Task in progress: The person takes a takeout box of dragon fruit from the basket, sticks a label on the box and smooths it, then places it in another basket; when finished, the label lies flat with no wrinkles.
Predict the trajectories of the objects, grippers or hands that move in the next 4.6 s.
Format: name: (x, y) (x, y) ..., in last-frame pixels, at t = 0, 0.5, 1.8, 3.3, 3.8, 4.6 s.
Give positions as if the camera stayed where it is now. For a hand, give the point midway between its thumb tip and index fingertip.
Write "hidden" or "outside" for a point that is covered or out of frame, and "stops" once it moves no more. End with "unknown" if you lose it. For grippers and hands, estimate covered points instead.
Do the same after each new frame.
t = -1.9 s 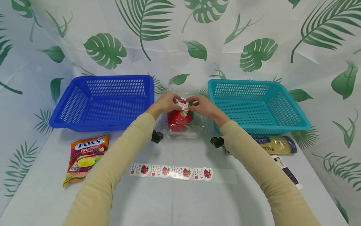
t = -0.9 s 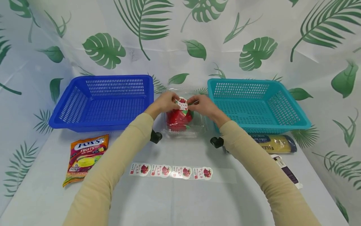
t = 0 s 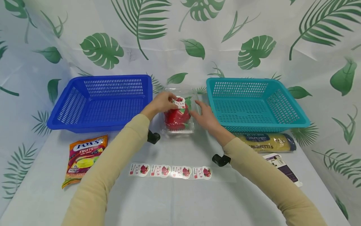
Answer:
clear plastic box of dragon fruit: (180, 114) (181, 114) (183, 116) (185, 100) (202, 89) (225, 70)
white dragon fruit label sticker: (179, 102) (182, 103) (185, 106) (187, 91) (205, 79) (228, 61)
left hand: (184, 103) (178, 107) (180, 114) (181, 102) (195, 95) (220, 110)
right hand: (199, 105) (201, 109) (206, 113) (211, 98) (230, 86) (254, 70)

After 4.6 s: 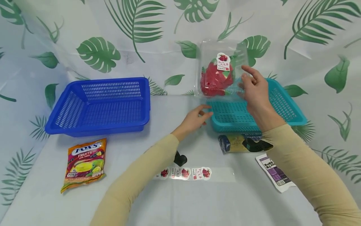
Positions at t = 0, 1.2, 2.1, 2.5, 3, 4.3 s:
clear plastic box of dragon fruit: (221, 71) (240, 88) (245, 103) stops
white dragon fruit label sticker: (223, 62) (240, 78) (243, 95) stops
right hand: (249, 70) (266, 80) (267, 96) (266, 103) stops

